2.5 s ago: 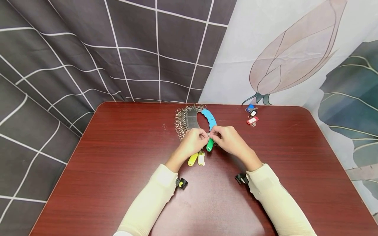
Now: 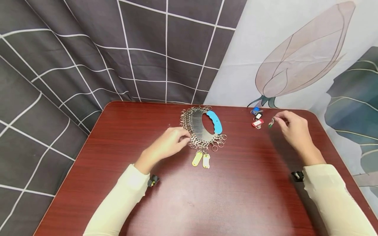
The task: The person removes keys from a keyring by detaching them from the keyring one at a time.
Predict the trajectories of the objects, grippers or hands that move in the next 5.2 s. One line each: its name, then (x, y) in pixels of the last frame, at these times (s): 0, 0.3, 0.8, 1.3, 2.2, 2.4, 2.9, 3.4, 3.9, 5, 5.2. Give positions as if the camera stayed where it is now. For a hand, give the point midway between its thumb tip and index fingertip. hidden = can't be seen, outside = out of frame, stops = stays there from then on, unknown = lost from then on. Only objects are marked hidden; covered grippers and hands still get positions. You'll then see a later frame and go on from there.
key with green tag: (271, 123) (274, 128) (273, 132) (269, 132) (262, 132) stops
key with yellow tag: (206, 161) (206, 161) (206, 161) (206, 161) (206, 161) (206, 161) (210, 159) (213, 154) (213, 151) stops
left hand: (192, 139) (182, 140) (173, 147) (183, 149) (197, 151) (198, 151) (201, 151) (210, 150) (211, 148) (212, 146) (211, 144)
right hand: (279, 118) (284, 122) (278, 130) (260, 130) (215, 153) (210, 155) (213, 153) (215, 146) stops

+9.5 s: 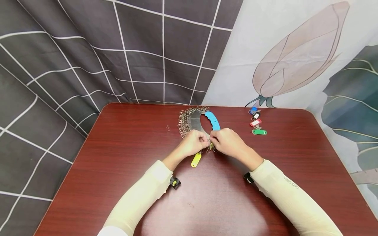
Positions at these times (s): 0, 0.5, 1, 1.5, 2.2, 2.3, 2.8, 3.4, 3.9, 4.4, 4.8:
key with yellow tag: (212, 146) (213, 144) (215, 139) (231, 131) (251, 130) (255, 131) (271, 135) (270, 139) hidden hidden hidden
left hand: (210, 145) (210, 145) (212, 150) (212, 155) (216, 157) (215, 157) (202, 154) (188, 154) (191, 154) (194, 158) (198, 155)
right hand: (214, 141) (215, 140) (219, 133) (236, 128) (256, 127) (261, 127) (278, 133) (273, 136) (261, 137) (255, 138) (251, 136)

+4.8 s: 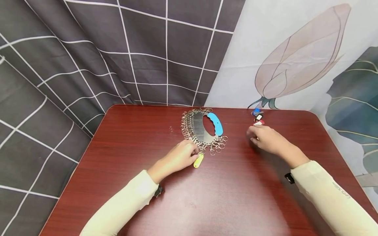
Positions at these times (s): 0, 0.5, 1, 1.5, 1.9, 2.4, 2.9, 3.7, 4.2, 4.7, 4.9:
key with yellow tag: (198, 161) (198, 161) (198, 161) (201, 162) (209, 161) (207, 159) (207, 154) (209, 148) (214, 150) stops
left hand: (200, 156) (202, 153) (200, 153) (203, 154) (202, 154) (206, 151) (209, 148) stops
right hand: (253, 137) (233, 140) (212, 152) (210, 156) (212, 153) (210, 150) (210, 149) (214, 146) stops

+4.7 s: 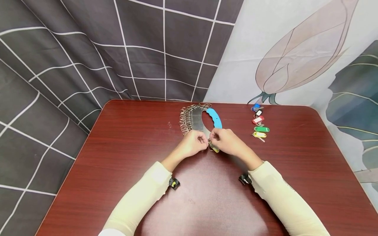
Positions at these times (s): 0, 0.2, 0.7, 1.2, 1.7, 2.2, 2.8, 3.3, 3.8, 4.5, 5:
key with yellow tag: (214, 148) (214, 148) (208, 151) (209, 149) (208, 147) (206, 147) (205, 148) (206, 147) (209, 145) (207, 148) (208, 148)

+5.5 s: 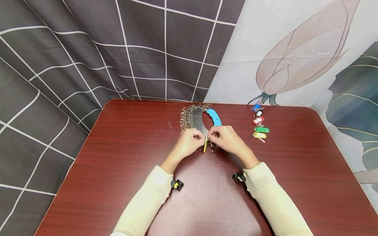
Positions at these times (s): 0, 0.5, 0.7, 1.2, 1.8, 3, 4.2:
key with yellow tag: (206, 146) (205, 146) (206, 147) (206, 148) (206, 147) (218, 132) (263, 120)
left hand: (205, 141) (207, 141) (207, 141) (208, 143) (208, 142) (210, 152) (202, 138)
right hand: (212, 138) (210, 138) (210, 139) (210, 140) (210, 139) (224, 126) (274, 114)

